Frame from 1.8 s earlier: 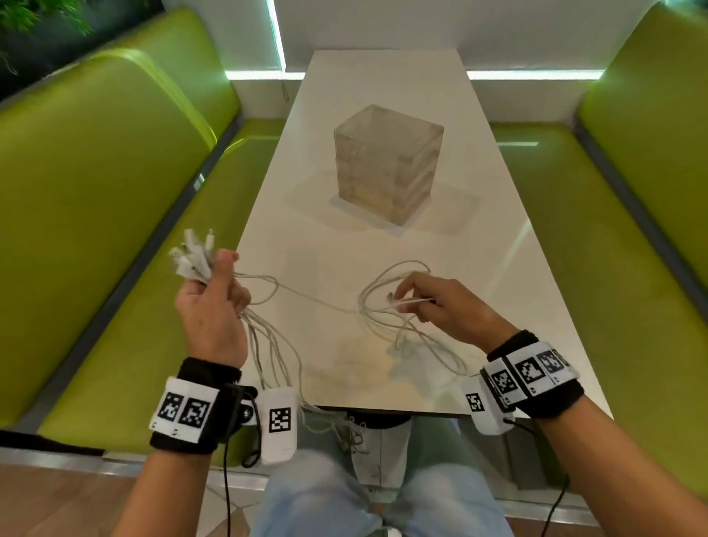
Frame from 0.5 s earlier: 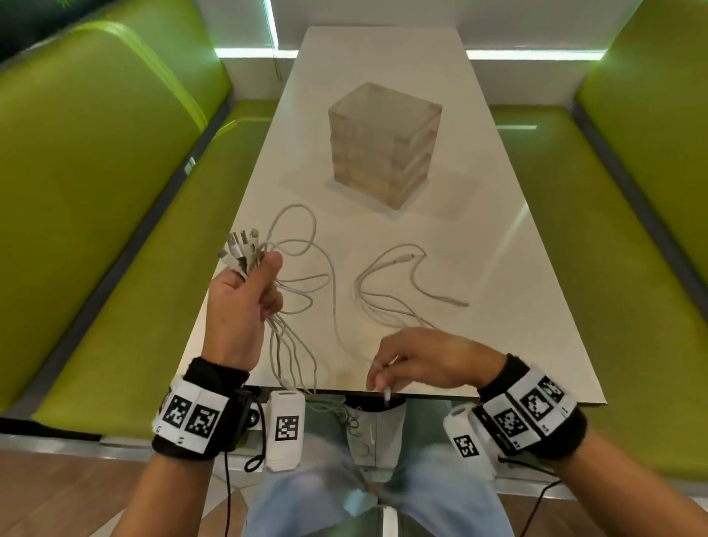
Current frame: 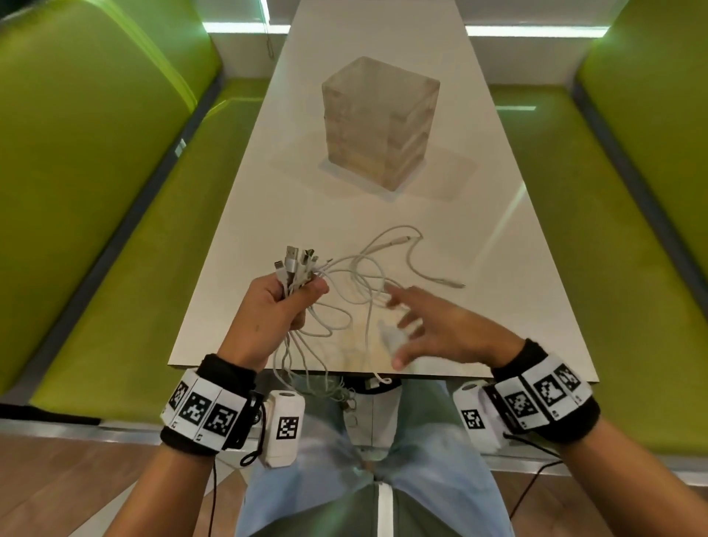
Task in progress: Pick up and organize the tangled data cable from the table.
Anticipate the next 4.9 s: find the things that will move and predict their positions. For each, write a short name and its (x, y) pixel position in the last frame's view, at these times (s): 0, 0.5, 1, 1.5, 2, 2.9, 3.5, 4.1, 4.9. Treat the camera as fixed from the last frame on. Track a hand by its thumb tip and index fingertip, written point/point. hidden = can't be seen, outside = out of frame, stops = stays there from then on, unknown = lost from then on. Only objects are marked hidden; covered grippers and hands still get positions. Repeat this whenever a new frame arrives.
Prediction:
bunch of white data cables: (304, 310) (301, 330) (291, 324) (298, 324) (308, 313) (345, 303) (283, 295) (320, 313) (332, 309)
single white data cable: (396, 266) (396, 266) (396, 266) (396, 266) (399, 278) (400, 304) (362, 282) (384, 298) (376, 284)
left hand: (319, 281)/(318, 297) (318, 281)/(321, 284) (292, 255)/(299, 274) (293, 252)/(302, 269) (303, 259)/(315, 262) (359, 260)/(367, 241) (253, 231)/(260, 231) (325, 252)/(335, 262) (349, 270)/(357, 276)
right hand: (388, 365)/(378, 284) (372, 341)/(359, 338) (406, 295)/(376, 273) (387, 344)/(363, 344) (448, 290)/(449, 279) (355, 244)/(376, 221) (365, 312)/(378, 313) (355, 275)/(357, 303) (356, 285)/(362, 312)

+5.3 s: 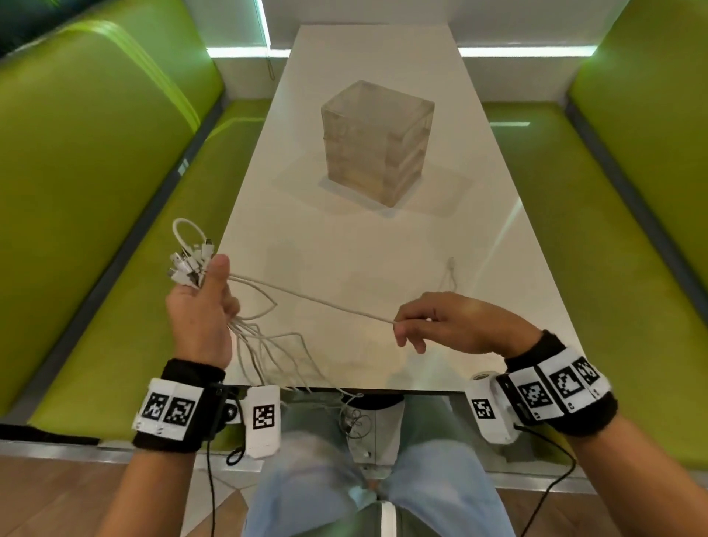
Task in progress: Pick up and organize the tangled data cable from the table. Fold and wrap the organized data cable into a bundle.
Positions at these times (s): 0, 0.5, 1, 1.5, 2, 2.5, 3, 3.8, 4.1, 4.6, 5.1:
bunch of white data cables: (238, 323) (333, 327) (299, 326) (319, 336) (312, 335) (294, 338) (318, 346) (297, 337) (346, 324) (362, 330) (358, 344)
single white data cable: (332, 304) (359, 290) (330, 251) (351, 299) (366, 293) (321, 344) (345, 310) hidden hidden hidden hidden
left hand: (223, 257)/(215, 275) (356, 301)/(357, 317) (312, 282)/(312, 302) (335, 322)/(314, 342) (327, 302)/(314, 319) (298, 278)/(313, 286) (333, 291)/(344, 288) (281, 256)/(293, 277) (348, 240)/(355, 269) (351, 228)/(368, 270) (363, 247)/(350, 284)
right hand: (395, 326)/(400, 346) (362, 302)/(367, 327) (371, 305)/(376, 318) (384, 292)/(395, 280) (374, 342)/(357, 320) (392, 401)/(373, 398) (344, 315)/(348, 299) (383, 342)/(372, 322) (332, 337)/(332, 360) (362, 345)/(364, 376) (346, 331)/(339, 342)

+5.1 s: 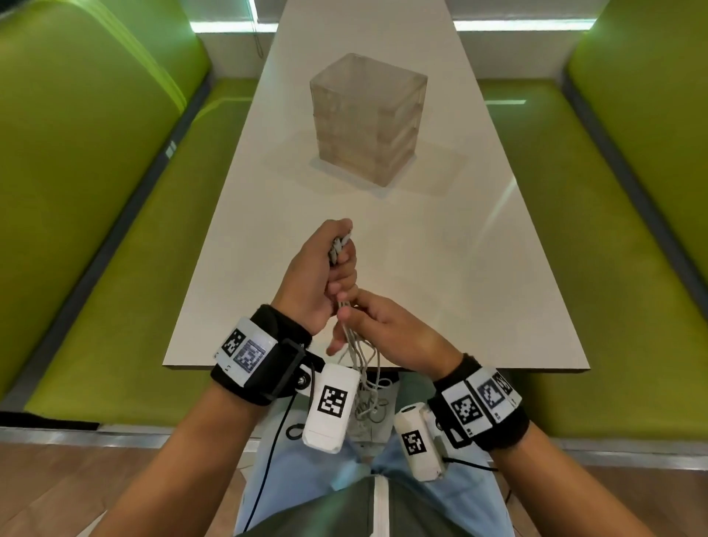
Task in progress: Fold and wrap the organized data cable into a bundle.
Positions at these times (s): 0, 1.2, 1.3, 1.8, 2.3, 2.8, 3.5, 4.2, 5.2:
bunch of white data cables: (350, 321) (352, 289) (348, 295) (352, 292) (353, 259) (337, 272) (342, 292) (354, 314) (425, 236)
left hand: (352, 223)/(340, 261) (353, 282)/(361, 305) (354, 282)/(358, 310) (344, 278)/(347, 306) (358, 271)/(362, 298) (317, 227)/(345, 213) (344, 236)/(348, 259) (355, 244)/(357, 276) (378, 313)/(374, 352)
right hand: (338, 309)/(330, 320) (367, 299)/(380, 295) (376, 361)/(395, 361) (369, 308)/(377, 319) (385, 230)/(395, 260) (337, 284)/(352, 302) (336, 308)/(326, 309) (342, 315)/(351, 345) (421, 228)/(410, 248)

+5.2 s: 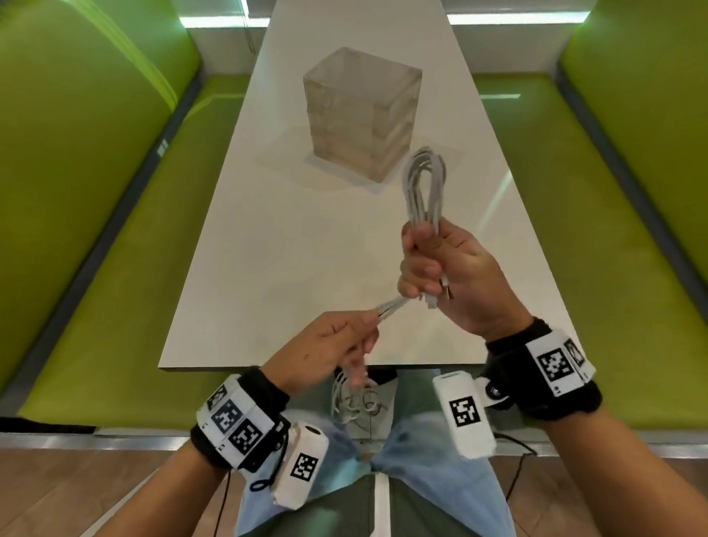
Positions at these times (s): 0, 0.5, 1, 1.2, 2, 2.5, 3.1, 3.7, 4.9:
bunch of white data cables: (423, 233) (369, 360) (356, 334) (358, 340) (386, 342) (383, 301) (379, 244) (338, 287) (354, 322)
left hand: (376, 311)/(373, 350) (393, 325)/(395, 367) (381, 318)/(369, 353) (384, 323)/(372, 356) (386, 335)/(369, 364) (376, 321)/(373, 335) (355, 269)/(360, 310) (330, 246)/(335, 245) (366, 261)/(361, 294)
right hand: (418, 224)/(407, 245) (389, 359)/(404, 364) (371, 329)/(354, 318) (372, 338)/(379, 330) (380, 361)/(391, 369) (396, 309)/(418, 322) (383, 246)/(394, 270) (317, 312)/(347, 314) (334, 350)/(349, 344)

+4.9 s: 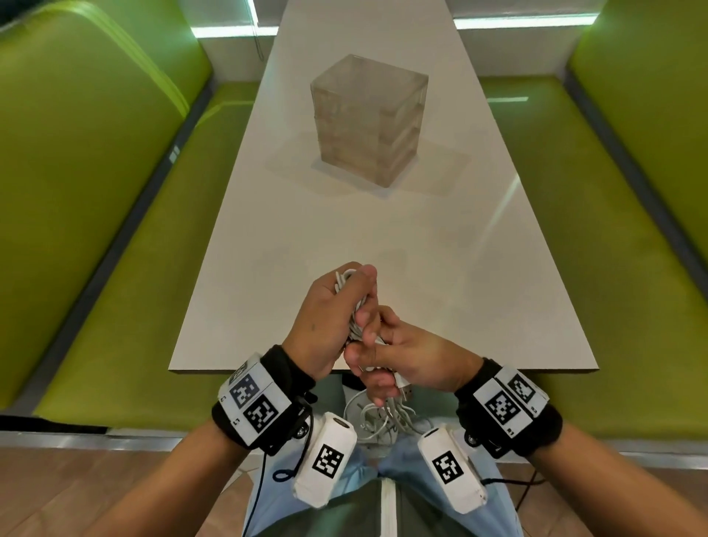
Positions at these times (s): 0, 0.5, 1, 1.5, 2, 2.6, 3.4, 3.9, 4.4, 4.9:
bunch of white data cables: (360, 327) (386, 290) (423, 233) (386, 282) (366, 346) (381, 341) (377, 327) (410, 248) (396, 239) (354, 285)
left hand: (372, 266)/(367, 299) (383, 299)/(378, 258) (402, 311)/(397, 348) (347, 278)/(378, 340) (365, 282)/(406, 380) (410, 354)/(395, 379) (368, 291)/(405, 344) (350, 287)/(388, 317) (341, 263)/(368, 275) (306, 243)/(335, 238)
right hand: (340, 354)/(355, 349) (367, 304)/(354, 324) (399, 228)/(392, 249) (385, 303)/(412, 312) (391, 353)/(403, 349) (393, 371)/(385, 349) (386, 343)/(394, 347) (412, 273)/(436, 280) (391, 267)/(405, 279) (331, 325)/(352, 307)

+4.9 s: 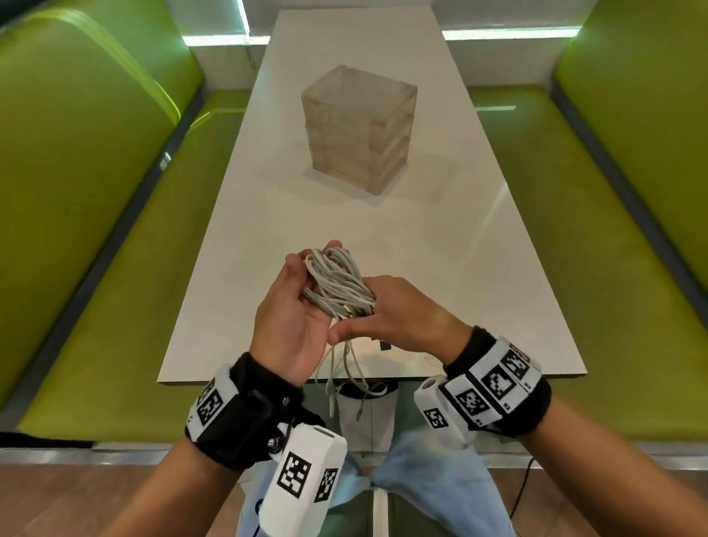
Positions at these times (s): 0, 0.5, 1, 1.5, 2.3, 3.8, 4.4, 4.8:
bunch of white data cables: (345, 293) (340, 316) (343, 326) (365, 275) (430, 227) (368, 352) (393, 268) (367, 276)
left hand: (297, 252)/(326, 247) (352, 280)/(343, 277) (341, 253)/(327, 284) (372, 299)/(346, 250) (361, 318)/(364, 344) (387, 367)/(372, 383) (341, 301)/(351, 341) (314, 257)/(335, 274)
right hand: (322, 334)/(343, 316) (323, 345)/(344, 357) (323, 330)/(323, 361) (341, 286)/(345, 312) (400, 224)/(400, 249) (376, 389)/(384, 372) (381, 298)/(405, 303) (349, 296)/(361, 304)

